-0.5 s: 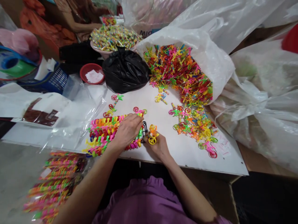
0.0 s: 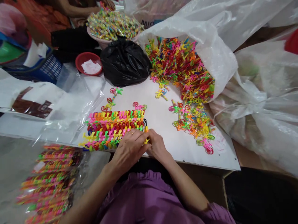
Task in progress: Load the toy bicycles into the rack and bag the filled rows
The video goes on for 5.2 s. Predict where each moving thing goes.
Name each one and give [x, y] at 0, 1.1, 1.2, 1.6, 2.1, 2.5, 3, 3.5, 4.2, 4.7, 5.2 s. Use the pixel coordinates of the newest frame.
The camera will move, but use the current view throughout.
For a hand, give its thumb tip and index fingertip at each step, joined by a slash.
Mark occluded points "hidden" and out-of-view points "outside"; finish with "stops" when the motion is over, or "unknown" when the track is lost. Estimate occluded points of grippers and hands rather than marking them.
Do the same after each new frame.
yellow-wheeled toy bicycle: [147, 138] [140, 139] stops
yellow and orange toy bicycle with blue wheel: [162, 93] [158, 97] [156, 100] [153, 117] [149, 114] [149, 116] [149, 118] [149, 121] [144, 116] [148, 119] [149, 121]
left hand: [148, 143]/[150, 135] [141, 140]/[145, 137] [141, 140]/[145, 137] [142, 122]/[143, 118] [150, 119]/[150, 118] [146, 116]/[148, 118] [146, 116]/[149, 117] [148, 117]/[147, 118] [145, 119]/[147, 115] [148, 119]/[147, 119] [144, 117]/[147, 114]
right hand: [145, 139]/[144, 138] [160, 102]/[160, 102] [154, 110]/[156, 109] [146, 121]/[145, 120] [146, 122]/[143, 121] [146, 122]/[143, 121] [146, 122]/[145, 121] [151, 127]/[145, 117] [144, 121]/[142, 120] [171, 107]/[168, 104] [146, 121]/[144, 120]

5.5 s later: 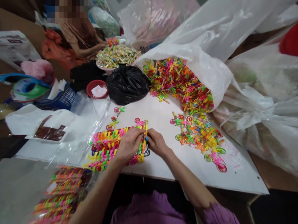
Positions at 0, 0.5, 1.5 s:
yellow and orange toy bicycle with blue wheel: [146, 134] [156, 125] [138, 131]
left hand: [142, 134]/[146, 132] [143, 128]/[142, 118] [138, 135]/[137, 130]
right hand: [146, 136]/[144, 137] [154, 138]/[149, 137] [143, 137]/[137, 127]

